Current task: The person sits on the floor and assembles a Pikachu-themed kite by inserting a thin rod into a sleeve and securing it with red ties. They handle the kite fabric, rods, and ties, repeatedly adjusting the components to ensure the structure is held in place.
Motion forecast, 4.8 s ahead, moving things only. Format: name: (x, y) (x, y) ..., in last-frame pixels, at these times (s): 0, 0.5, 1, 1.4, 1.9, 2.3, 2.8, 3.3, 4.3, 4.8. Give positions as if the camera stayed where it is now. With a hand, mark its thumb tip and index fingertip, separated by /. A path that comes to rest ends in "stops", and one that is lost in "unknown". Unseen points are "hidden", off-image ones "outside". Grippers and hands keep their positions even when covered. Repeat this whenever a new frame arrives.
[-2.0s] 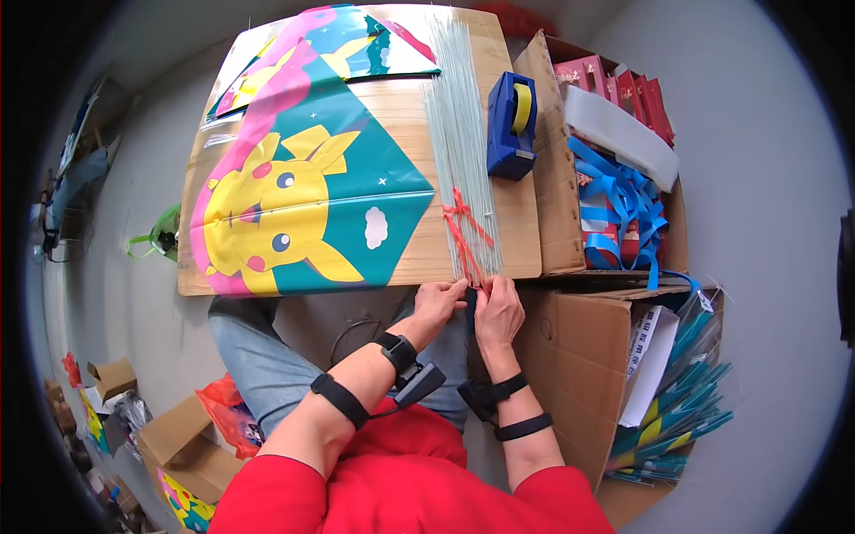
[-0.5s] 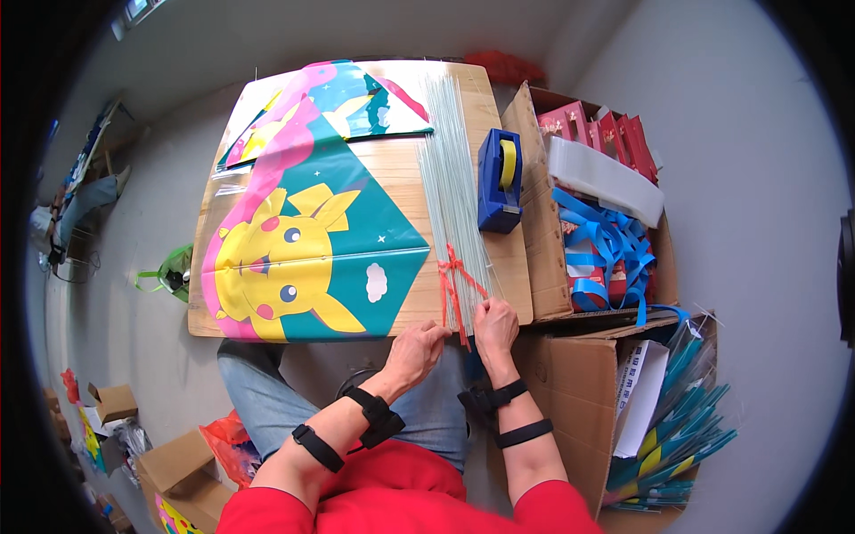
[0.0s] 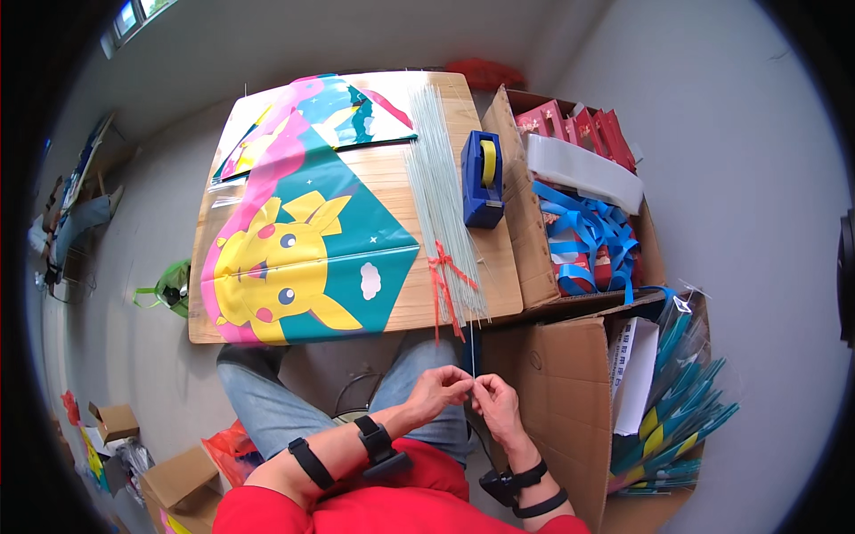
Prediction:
thin white rod: (473, 327) (494, 322) (487, 322) (487, 320) (486, 321) (487, 321) (493, 331) (495, 341) hidden hidden
strip of clear tape: hidden hidden hidden hidden (491, 200) (491, 204) (506, 233) (502, 345) (499, 334) (497, 331)
left hand: (470, 381)/(470, 383) (483, 413)/(479, 415) (486, 414)/(484, 416) (482, 419)/(479, 422) (479, 417)/(477, 421) (483, 418)/(481, 424) (490, 414)/(488, 418) (501, 406)/(498, 410) (447, 272)/(443, 281) (492, 214)/(487, 221)
right hand: (474, 385)/(473, 386) (475, 428)/(472, 430) (533, 258)/(530, 261) (518, 245)/(517, 245) (496, 196)/(499, 203) (497, 192)/(501, 200) (515, 255)/(517, 256) (504, 455)/(509, 444) (513, 453)/(514, 450) (507, 457)/(503, 455)

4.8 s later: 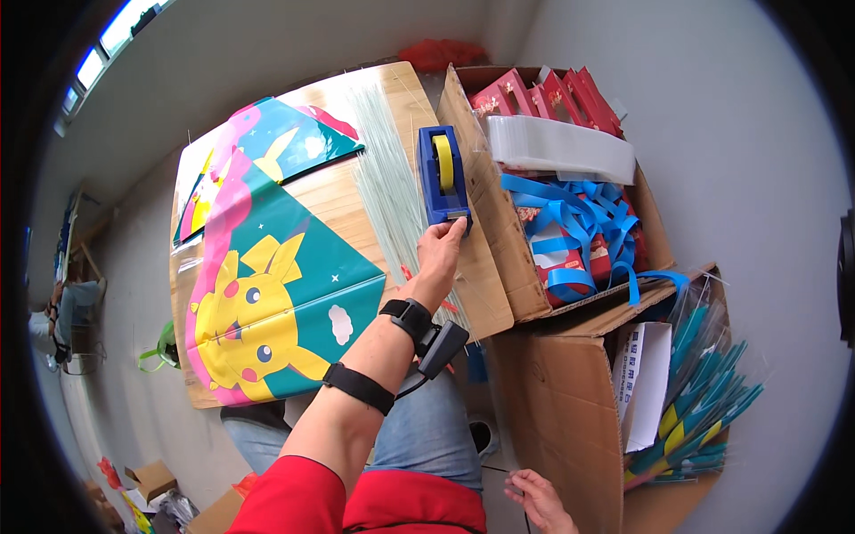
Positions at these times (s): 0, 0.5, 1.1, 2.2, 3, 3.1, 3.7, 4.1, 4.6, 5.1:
strip of clear tape: (488, 354) (486, 351) (480, 362) (356, 381) (247, 427) (246, 427) (231, 418) (224, 398) (253, 371) (282, 368)
left hand: (462, 220)/(459, 228) (463, 226)/(462, 231) (458, 223)/(454, 230) (143, 224)/(143, 211) (168, 412)/(172, 409) (170, 413)/(175, 411) (163, 420)/(165, 418) (151, 402)/(153, 398) (168, 382)/(170, 376) (193, 379)/(197, 372)
right hand: (517, 479)/(514, 476) (517, 474)/(516, 472) (502, 472)/(503, 469) (492, 427)/(494, 420) (367, 416)/(368, 411) (364, 417)/(367, 412) (352, 389)/(352, 387) (365, 337)/(367, 332) (395, 307)/(399, 300) (418, 326)/(422, 322)

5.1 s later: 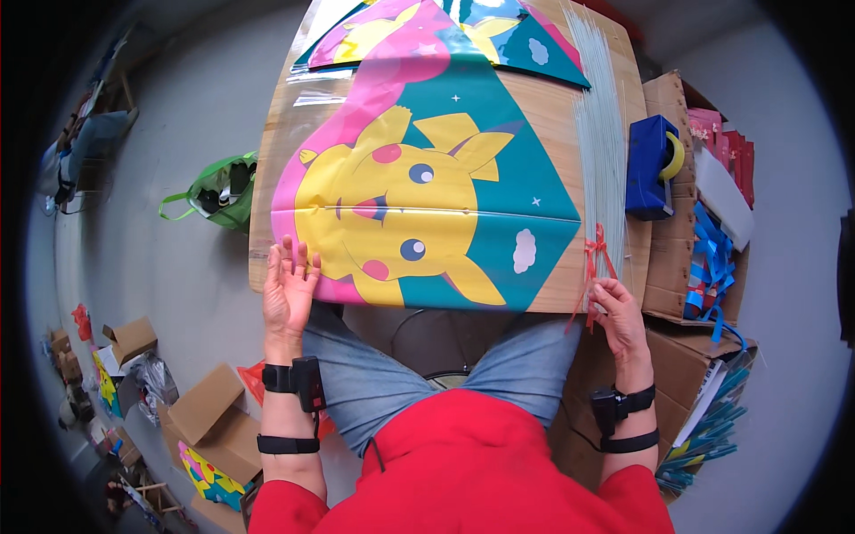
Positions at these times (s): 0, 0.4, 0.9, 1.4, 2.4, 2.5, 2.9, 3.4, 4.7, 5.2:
thin white rod: hidden hidden hidden hidden (459, 220) (459, 220) (440, 227) (454, 221) (424, 219) (424, 217)
strip of clear tape: (441, 278) (431, 284) (425, 272) (450, 252) (460, 224) (460, 224) (459, 223) (457, 223) (425, 221) (424, 219)
left hand: (271, 253)/(279, 244) (274, 255)/(282, 248) (246, 246)/(249, 236) (248, 253)/(252, 243) (244, 244)/(249, 230) (244, 244)/(249, 230) unknown
right hand: (598, 286)/(597, 282) (594, 299)/(592, 295) (591, 286)/(590, 282) (584, 251)/(585, 248) (575, 250)/(575, 248) stops

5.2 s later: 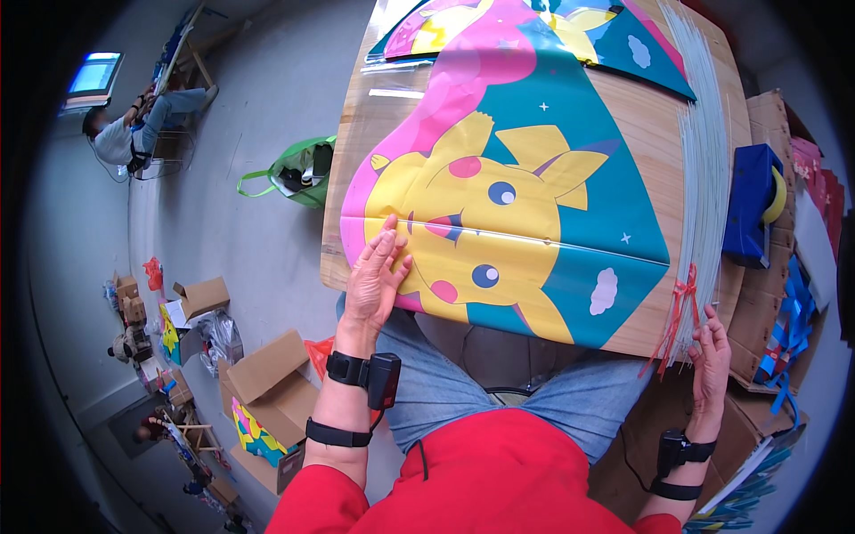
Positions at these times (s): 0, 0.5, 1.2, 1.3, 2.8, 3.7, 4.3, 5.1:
thin white rod: (505, 234) (506, 235) (538, 240) (538, 240) (529, 240) (509, 232) stops
strip of clear tape: (505, 236) (505, 238) (520, 241) (522, 241) (520, 243) (522, 242) (502, 231) (502, 231)
left hand: (386, 238)/(391, 230) (388, 240)/(393, 231) (351, 241)/(358, 225) (350, 241)/(357, 226) (344, 243)/(351, 229) (345, 243)/(353, 229) (316, 249)/(322, 242) (331, 259)/(343, 241)
right hand: (705, 326)/(705, 323) (705, 326)/(705, 319) (692, 301)/(692, 297) (692, 298)/(690, 295) (684, 285)/(680, 285) (688, 288)/(685, 287) (710, 312)/(711, 307) (693, 331)/(694, 325)

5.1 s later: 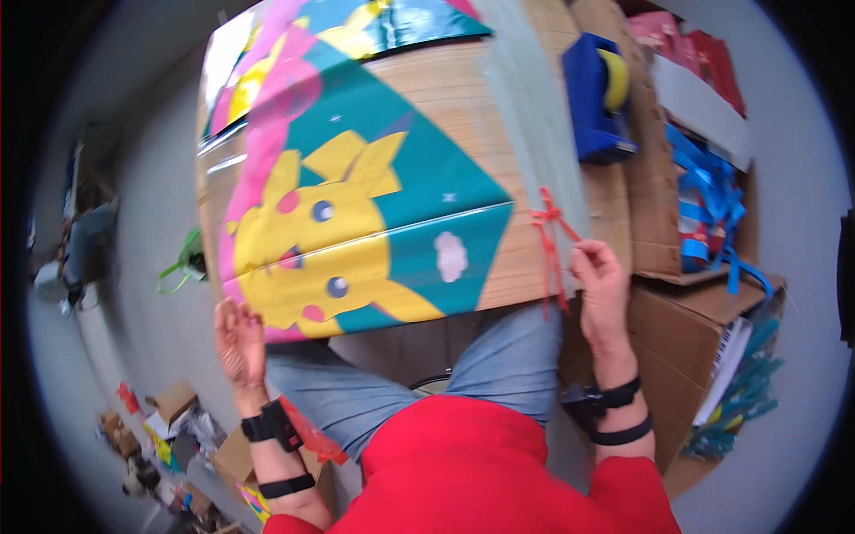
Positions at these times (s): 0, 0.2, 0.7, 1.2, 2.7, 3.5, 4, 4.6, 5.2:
thin white rod: (367, 236) (367, 236) (360, 239) (372, 236) (344, 242) (348, 241) (350, 239) (345, 240) (342, 241)
left hand: (221, 316)/(226, 299) (255, 295)/(255, 282) (264, 283)/(266, 267) (258, 284)/(259, 267) (224, 302)/(224, 292) (240, 288)/(243, 281) (253, 288)/(256, 279) (233, 284)/(237, 272) (230, 280)/(238, 265)
right hand: (578, 254)/(579, 247) (605, 266)/(605, 263) (609, 281)/(608, 277) (595, 284)/(597, 278) (554, 215)/(554, 210) (559, 207)/(568, 199) (575, 210)/(583, 203) (559, 209)/(567, 203) (567, 212)/(576, 207)

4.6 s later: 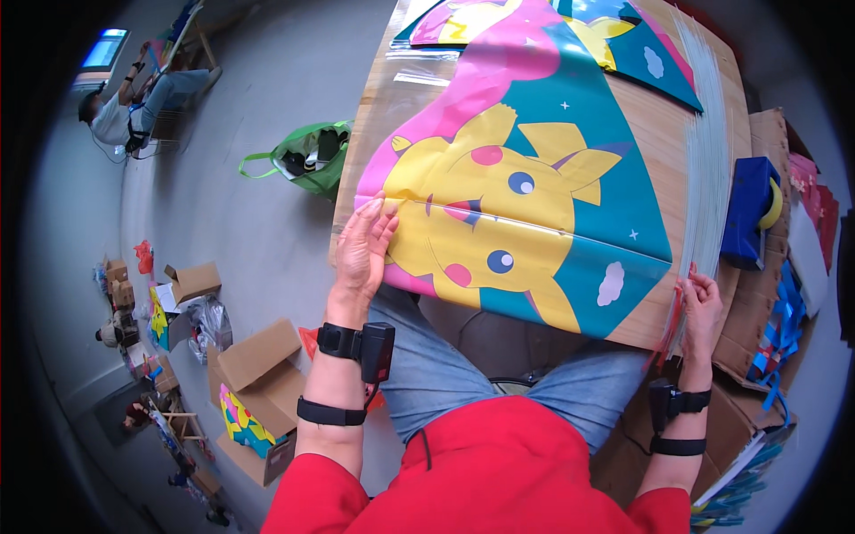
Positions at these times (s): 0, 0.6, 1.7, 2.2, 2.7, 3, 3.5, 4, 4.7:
strip of clear tape: (514, 224) (513, 224) (512, 227) (536, 229) (539, 230) (539, 230) (538, 229) (519, 227) (520, 226)
left hand: (373, 208)/(379, 198) (376, 203)/(384, 192) (385, 199)/(388, 186) (359, 207)/(357, 202) (372, 201)/(372, 200) (374, 205)/(373, 201) (378, 205)/(376, 201) (387, 204)/(385, 201) (386, 203)/(385, 201)
right hand: (686, 280)/(692, 278) (689, 285)/(695, 284) (691, 289)/(697, 287) (672, 266)/(684, 262) stops

